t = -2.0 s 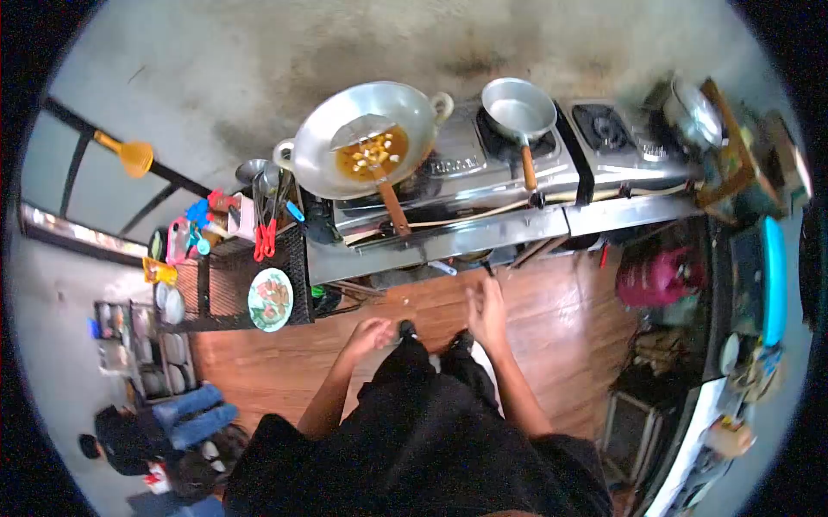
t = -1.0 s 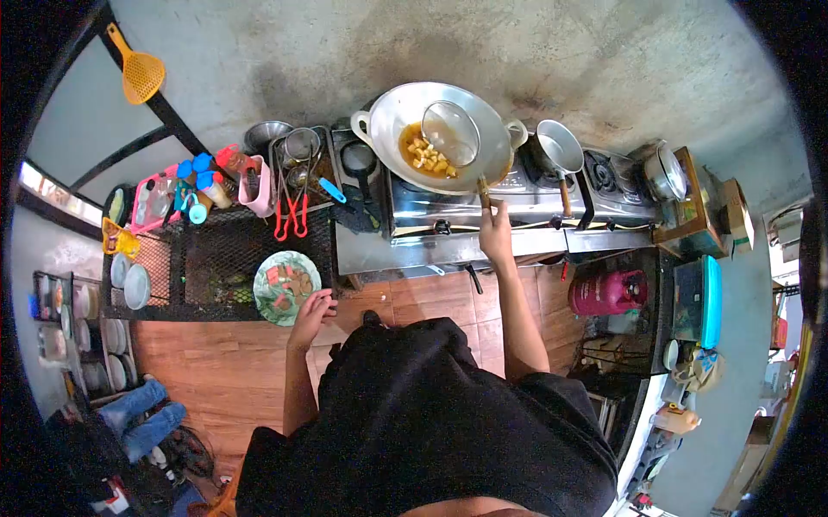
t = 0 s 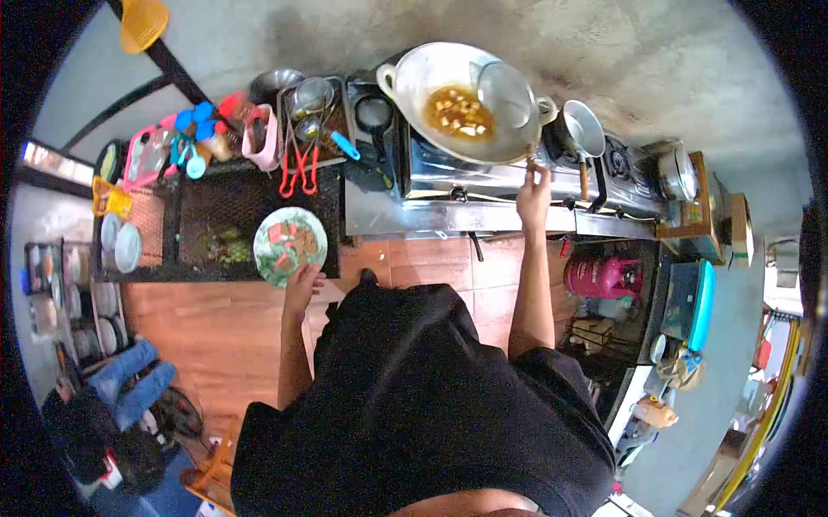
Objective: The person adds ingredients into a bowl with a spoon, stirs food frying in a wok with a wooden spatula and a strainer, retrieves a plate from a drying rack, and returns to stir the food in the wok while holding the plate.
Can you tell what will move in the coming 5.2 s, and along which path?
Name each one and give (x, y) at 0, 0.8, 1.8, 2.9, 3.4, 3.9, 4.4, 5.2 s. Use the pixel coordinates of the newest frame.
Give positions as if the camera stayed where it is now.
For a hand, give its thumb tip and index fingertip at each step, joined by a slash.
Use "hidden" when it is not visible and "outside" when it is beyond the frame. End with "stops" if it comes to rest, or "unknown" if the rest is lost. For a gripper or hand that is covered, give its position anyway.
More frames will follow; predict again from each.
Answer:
metal mesh strainer with wooden handle: (510, 105) (496, 101) (498, 126) (494, 139) stops
left hand: (315, 267)/(318, 269) (319, 254)/(324, 254) (331, 253)/(339, 257) (492, 412)/(509, 390) (511, 505)/(523, 503) (555, 508)/(544, 512) (528, 503)/(529, 495) (363, 474)/(356, 460)
right hand: (528, 174)/(533, 165) (523, 178)/(529, 168) (486, 200)/(496, 178) (486, 448)/(482, 447) (493, 497)/(495, 488) (546, 506)/(554, 505) (523, 489)/(519, 483) (444, 433)/(437, 424)

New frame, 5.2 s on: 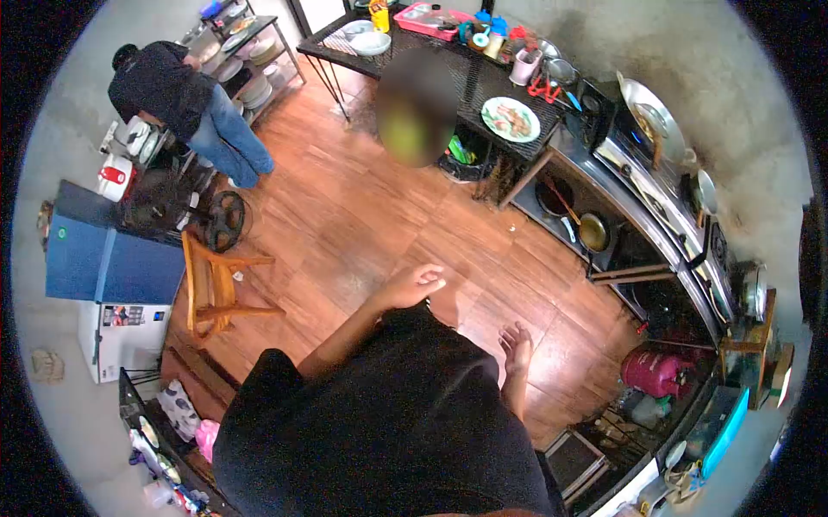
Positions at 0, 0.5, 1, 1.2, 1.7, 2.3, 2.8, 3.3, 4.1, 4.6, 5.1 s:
left hand: (442, 284)/(440, 273) (355, 213)/(355, 208) (329, 144)/(328, 147) (326, 121)/(328, 123) (345, 127)/(348, 128) (514, 192)/(518, 193) (603, 218)/(599, 223) (656, 338)/(649, 340) (592, 497)/(587, 495) outside outside
right hand: (523, 329)/(516, 324) (480, 259)/(479, 263) (396, 140)/(396, 141) (366, 123)/(368, 122) (389, 150)/(393, 149) (542, 227)/(541, 227) (582, 265)/(578, 264) (578, 385)/(575, 380) outside outside outside

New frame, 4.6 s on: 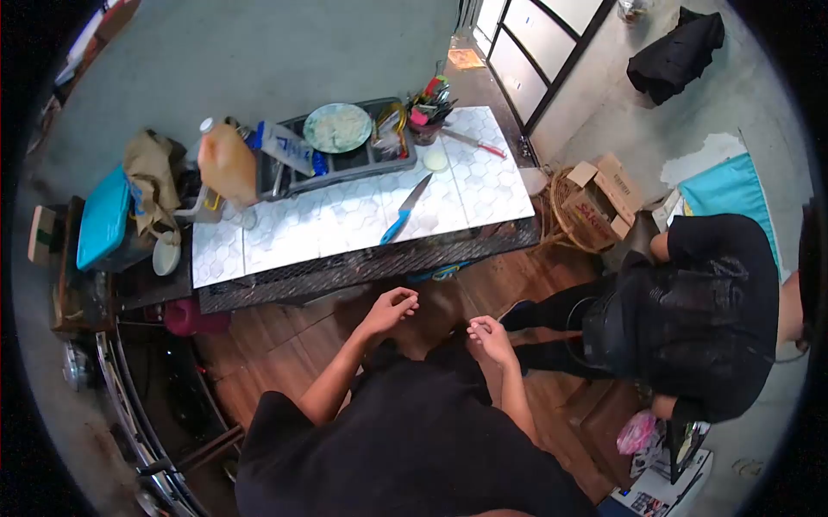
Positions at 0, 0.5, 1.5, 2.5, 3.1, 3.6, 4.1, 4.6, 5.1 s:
left hand: (413, 299)/(416, 298) (461, 256)/(462, 257) (558, 171)/(554, 175) (531, 54)/(526, 57) (470, 19)/(467, 22) (418, 4)/(419, 7) outside outside outside
right hand: (474, 324)/(471, 322) (565, 260)/(562, 262) (577, 189)/(573, 193) (549, 62)/(543, 63) (510, 21)/(506, 24) outside outside outside outside

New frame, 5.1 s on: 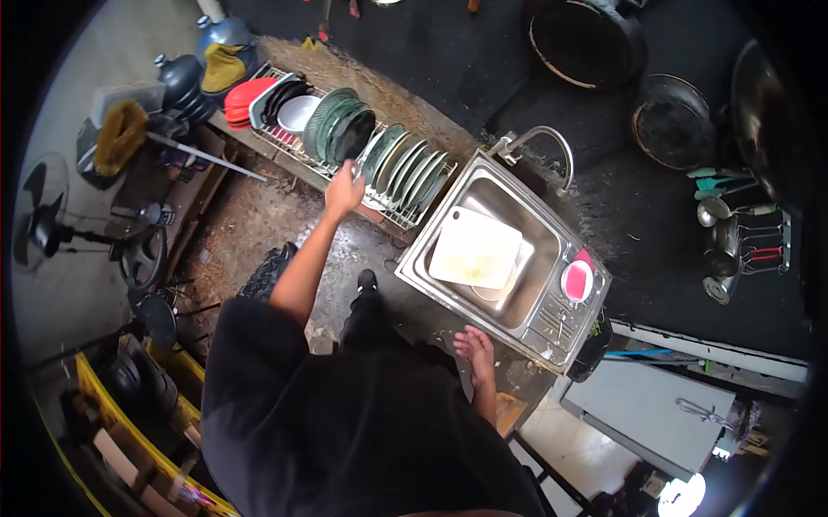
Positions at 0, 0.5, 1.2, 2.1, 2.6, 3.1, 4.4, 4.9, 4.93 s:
empty green and white marbled plate: (367, 151) (374, 138) (388, 354) outside outside outside outside outside outside
left hand: (363, 180)/(354, 166) (358, 150)/(353, 141) (371, 387)/(361, 373) outside outside outside outside outside outside
right hand: (470, 332)/(464, 328) (473, 343)/(468, 339) (466, 346)/(448, 325) outside outside outside outside outside outside

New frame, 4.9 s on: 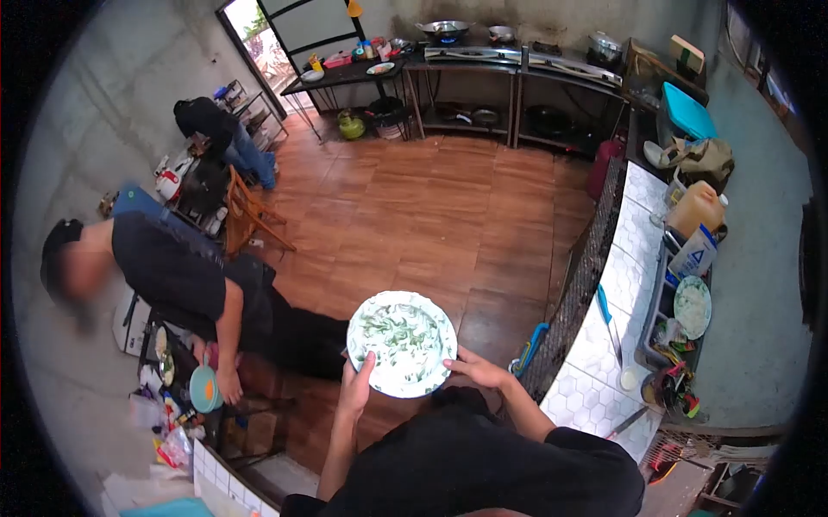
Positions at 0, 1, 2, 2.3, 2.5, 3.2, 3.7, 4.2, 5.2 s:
empty green and white marbled plate: (401, 344) (393, 168) (386, 88) (382, 80) (378, 69) (399, 75) (403, 87) stops
left hand: (373, 355)/(372, 340) (369, 177)/(383, 178) (374, 89)/(379, 96) (371, 82)/(377, 87) (367, 69)/(370, 75) (388, 74)/(390, 83) (392, 88)/(396, 95) stops
right hand: (445, 361)/(438, 346) (430, 160)/(428, 160) (481, 148)/(482, 150) (454, 96)/(453, 99) (434, 94)/(435, 97) (446, 66)/(447, 68) (446, 59)/(450, 60) stops

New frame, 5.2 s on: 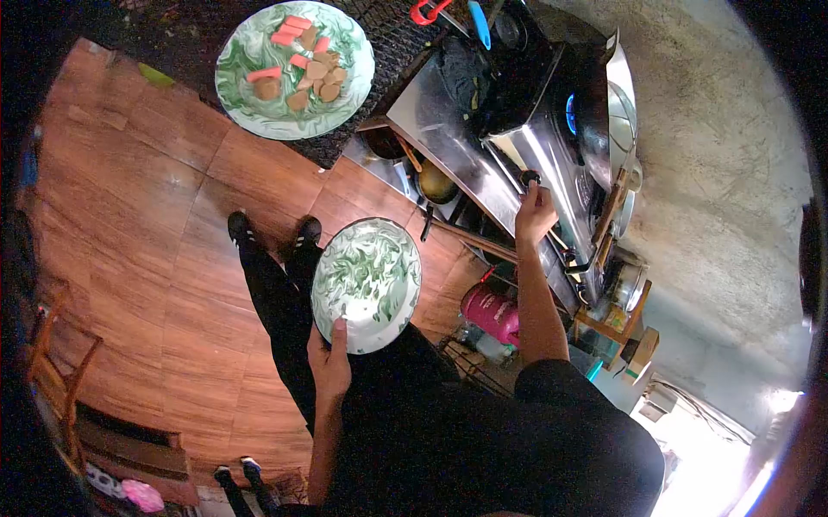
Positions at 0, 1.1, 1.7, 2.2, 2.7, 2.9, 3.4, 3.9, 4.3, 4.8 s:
metal mesh strainer with wooden handle: (624, 133) (624, 133) (624, 133) (631, 143) (626, 181) (630, 177) (645, 213) (630, 166) (643, 188) (645, 192)
empty green and white marbled plate: (366, 284) (368, 288) (392, 303) (460, 333) (462, 351) (475, 379) (483, 387) (482, 373) (466, 349) (484, 362)
black stove knob: (529, 178) (530, 179) (505, 202) stops
left hand: (338, 319)/(332, 304) (341, 322)/(337, 307) (362, 347)/(345, 324) (428, 404)/(383, 350) (399, 434)/(375, 356) (416, 462)/(385, 386) (426, 477)/(378, 401) (414, 464)/(388, 386) (400, 441)/(361, 365) (412, 462)/(388, 378)
right hand: (534, 183)/(532, 192) (534, 185)/(530, 193) (559, 240)/(549, 232) (634, 265)/(661, 258) (621, 309)/(635, 298) (624, 328)/(631, 317) (633, 339)/(642, 328) (621, 327)/(629, 312) (636, 337)/(650, 324) (637, 326)/(651, 317)

